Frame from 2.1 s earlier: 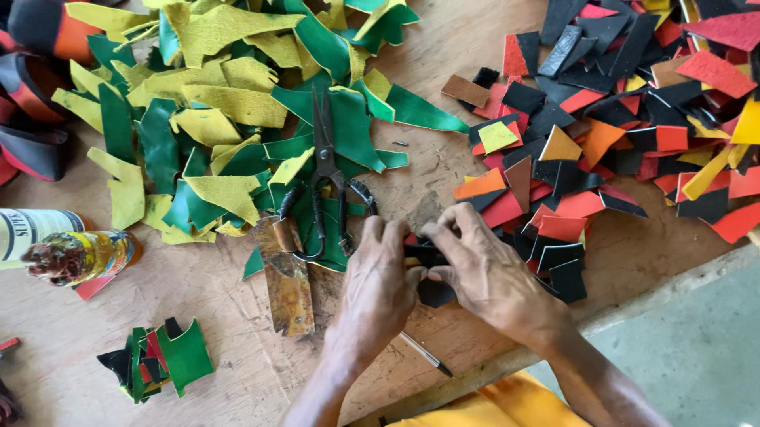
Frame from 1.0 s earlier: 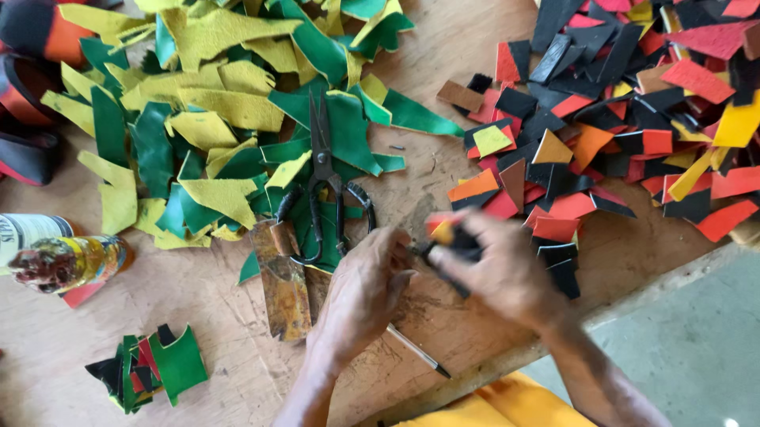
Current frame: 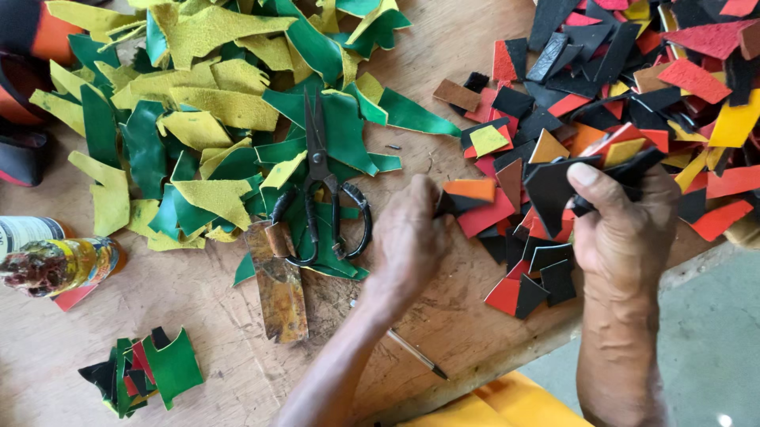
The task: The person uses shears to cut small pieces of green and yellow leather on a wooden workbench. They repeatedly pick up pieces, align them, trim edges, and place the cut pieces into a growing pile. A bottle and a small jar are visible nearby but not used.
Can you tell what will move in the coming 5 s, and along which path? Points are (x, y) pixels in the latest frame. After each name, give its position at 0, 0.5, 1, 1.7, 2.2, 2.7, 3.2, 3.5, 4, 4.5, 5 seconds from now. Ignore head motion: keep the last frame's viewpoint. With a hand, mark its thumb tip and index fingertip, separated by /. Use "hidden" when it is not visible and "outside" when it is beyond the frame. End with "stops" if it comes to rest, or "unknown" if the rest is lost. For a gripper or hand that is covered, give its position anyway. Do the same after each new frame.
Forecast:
rusty rectangular metal plate: (278, 285) (278, 285) (278, 285) (278, 285) (274, 283) (285, 290) (236, 265) (265, 263) stops
orange and black leather piece: (467, 195) (465, 185) (476, 173) (473, 195) (369, 231) (256, 258) (263, 268) (279, 261) stops
stack of black, red and yellow leather pieces: (588, 172) (479, 206) (473, 215) (519, 32) stops
left hand: (444, 218)/(432, 198) (479, 228)/(473, 188) (451, 203)/(451, 176) (447, 230)/(440, 199) (307, 277)/(275, 256) (293, 270)/(277, 269) (277, 277)/(261, 238) (283, 268)/(286, 236) (258, 266)/(290, 247) (278, 270)/(289, 238) (291, 285)/(291, 238)
right hand: (581, 176)/(595, 166) (474, 202)/(509, 161) (463, 235)/(472, 201) (491, 196)/(487, 179) (395, 233)/(387, 212) (288, 244)/(281, 235) (285, 265)/(284, 228) (309, 235)/(311, 201) (310, 232)/(313, 204) (305, 240)/(302, 221) (312, 234)/(308, 219)

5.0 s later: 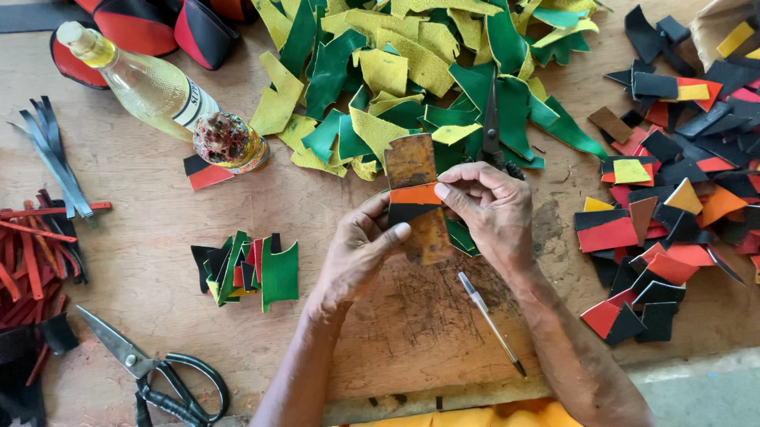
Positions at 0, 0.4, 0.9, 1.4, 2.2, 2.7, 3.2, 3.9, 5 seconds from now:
rusty rectangular metal plate: (417, 199) (408, 185) (410, 185) (410, 190) (403, 189) (409, 188) (416, 192) (406, 191) (407, 193)
orange and black leather piece: (413, 203) (406, 190) (410, 191) (417, 196) (400, 191) (409, 191) (409, 195) (406, 195) (405, 203)
left hand: (412, 228)/(413, 190) (386, 203)/(387, 186) (402, 210)/(390, 175) (399, 210)/(392, 179) (387, 204)/(381, 173) (393, 202)/(396, 184) (410, 215)/(404, 189) (376, 198)/(396, 189) (391, 211)/(392, 187)
right hand: (441, 191)/(442, 177) (445, 181)/(438, 153) (424, 196)/(439, 152) (414, 211)/(430, 158) (408, 226)/(428, 155) (413, 217)/(427, 175) (418, 235)/(433, 171) (410, 223)/(419, 178) (432, 207)/(435, 168)

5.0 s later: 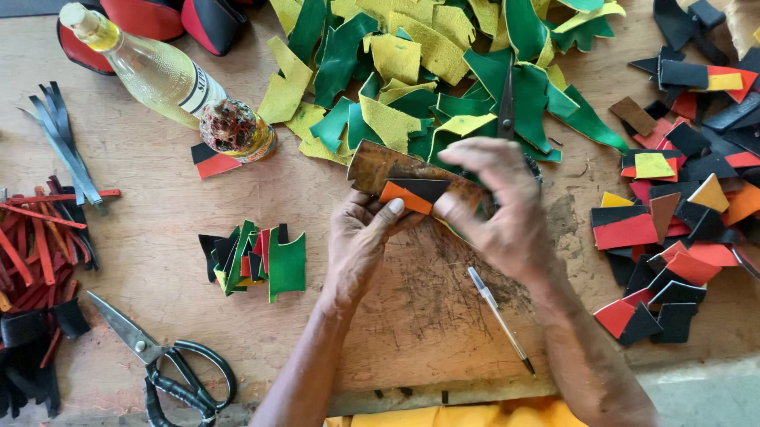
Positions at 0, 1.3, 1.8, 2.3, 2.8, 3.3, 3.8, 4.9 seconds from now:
rusty rectangular metal plate: (416, 184) (416, 197) (384, 198) (390, 203) (385, 202) (374, 199) (393, 200) (395, 201)
orange and black leather piece: (413, 195) (407, 203) (374, 207) (381, 208) (376, 209) (367, 205) (386, 207) (385, 207)
green leather scrap with folded yellow end: (460, 133) (460, 133) (460, 133) (460, 133) (460, 133) (448, 141) (450, 135) (442, 177)
left hand: (398, 202)/(400, 177) (409, 211)/(402, 178) (376, 197)/(373, 170) (384, 202)/(382, 176) (380, 199)/(378, 176) (371, 197)/(364, 171) (389, 198)/(386, 181) (391, 199)/(389, 182)
right hand: (441, 199)/(445, 159) (433, 208)/(439, 185) (549, 134)/(548, 128) (514, 146)/(516, 139) (468, 210)/(467, 173) (480, 187)/(469, 174) (474, 154)/(488, 132) (463, 173)/(464, 155)

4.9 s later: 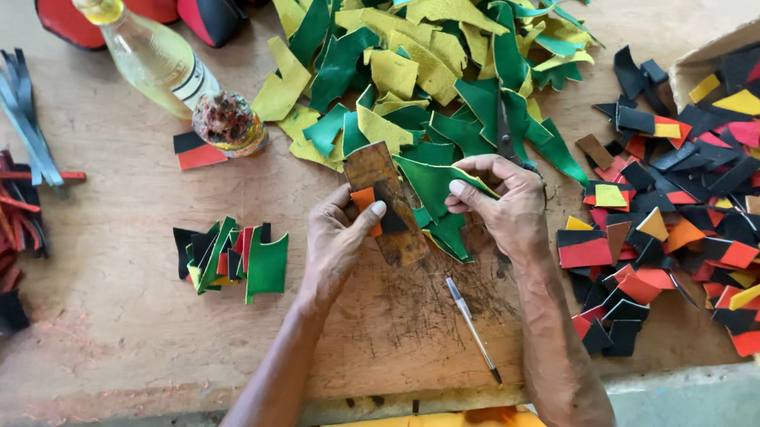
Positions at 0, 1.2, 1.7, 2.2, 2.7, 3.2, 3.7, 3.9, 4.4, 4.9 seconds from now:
rusty rectangular metal plate: (386, 205) (389, 209) (375, 203) (368, 197) (326, 181) (447, 349) (413, 257) (408, 261) (378, 205) (381, 205)
orange and black leather piece: (375, 210) (376, 213) (364, 210) (358, 203) (320, 190) (436, 337) (402, 258) (398, 257) (367, 212) (371, 212)
green leather scrap with folded yellow end: (437, 185) (414, 202) (407, 203) (420, 198) (443, 238) stops
long curved green leather scrap: (446, 235) (446, 235) (446, 235) (446, 235) (430, 210) (423, 214) (396, 191) (396, 191) hidden hidden
tapered green leather scrap: (354, 133) (354, 133) (354, 133) (354, 133) (354, 133) (354, 133) (363, 129) (421, 132) (413, 151) (413, 151)
left hand: (383, 203)/(381, 187) (387, 208)/(385, 187) (381, 204)/(378, 191) (371, 198)/(361, 173) (329, 185)/(314, 163) (446, 351)/(452, 331) (413, 263)/(422, 236) (411, 257)/(420, 227) (378, 202)/(370, 181) (380, 203)/(374, 182)
right hand: (454, 184)/(456, 167) (427, 200)/(436, 191) (445, 183)/(427, 181) (443, 186)/(441, 165) (473, 213)/(469, 192) (467, 182)/(469, 170) (388, 136)/(389, 126) (426, 156)/(430, 156) (417, 188)/(395, 185) (396, 209)/(400, 184)

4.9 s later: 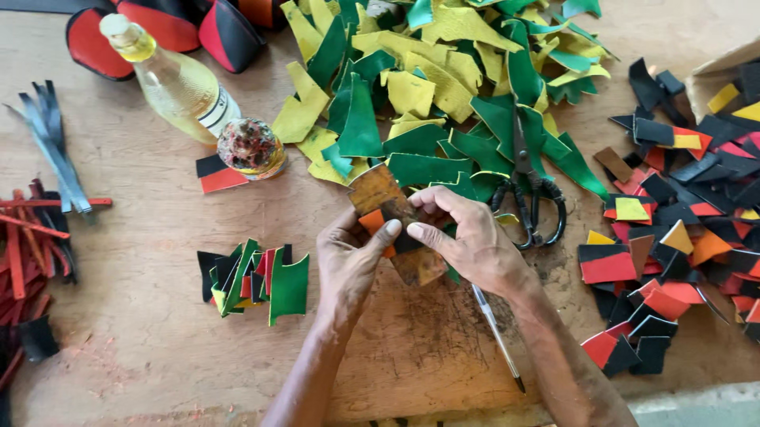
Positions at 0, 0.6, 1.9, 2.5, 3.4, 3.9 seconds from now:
rusty rectangular metal plate: (397, 225) (381, 216) (363, 208) (396, 228) stops
orange and black leather piece: (387, 232) (376, 223) (362, 217) (385, 231) stops
notched green leather scrap with yellow back: (300, 104) (300, 104) (356, 146) (420, 206) (451, 213) (457, 199)
left hand: (396, 224)/(389, 202) (370, 214)/(369, 196) (356, 209)/(355, 192) (389, 220)/(387, 201) stops
right hand: (412, 230)/(415, 205) (390, 150)/(359, 137) (371, 151)/(380, 150) (435, 212)/(439, 178) (476, 195)/(468, 171) (468, 201)/(474, 153)

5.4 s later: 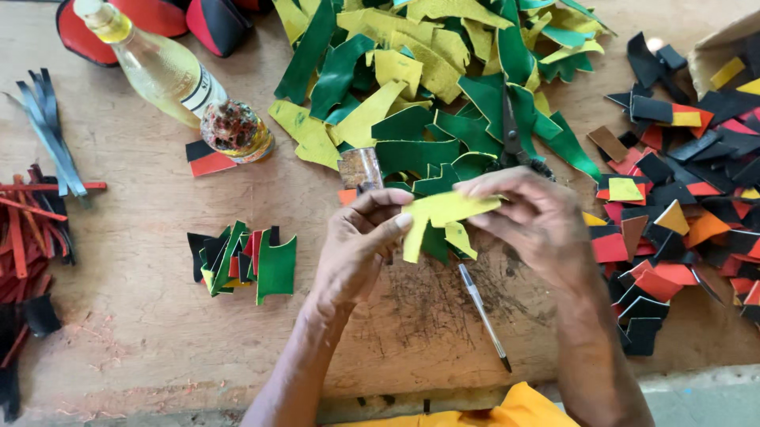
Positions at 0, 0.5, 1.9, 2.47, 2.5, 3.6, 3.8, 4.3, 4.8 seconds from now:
rusty rectangular metal plate: (362, 190) (369, 182) (379, 245) stops
black shears with wrapped handles: (512, 146) (522, 173) (476, 260) (451, 260) (449, 255) (438, 248) stops
notched green leather scrap with yellow back: (442, 213) (455, 212) (406, 149) (400, 135) (398, 138) (425, 160) stops
left hand: (406, 216)/(407, 194) (422, 223)/(420, 218) (411, 174)/(394, 141) (374, 150)/(375, 147) (375, 152)/(375, 149) (402, 174)/(388, 139) (400, 175)/(388, 139) (405, 178)/(393, 142) (405, 182)/(394, 145)
right hand: (476, 215)/(480, 193) (528, 212)/(529, 193) (473, 317)/(457, 287) (438, 294)/(438, 288) (436, 288)/(439, 288) (422, 283)/(430, 282) stops

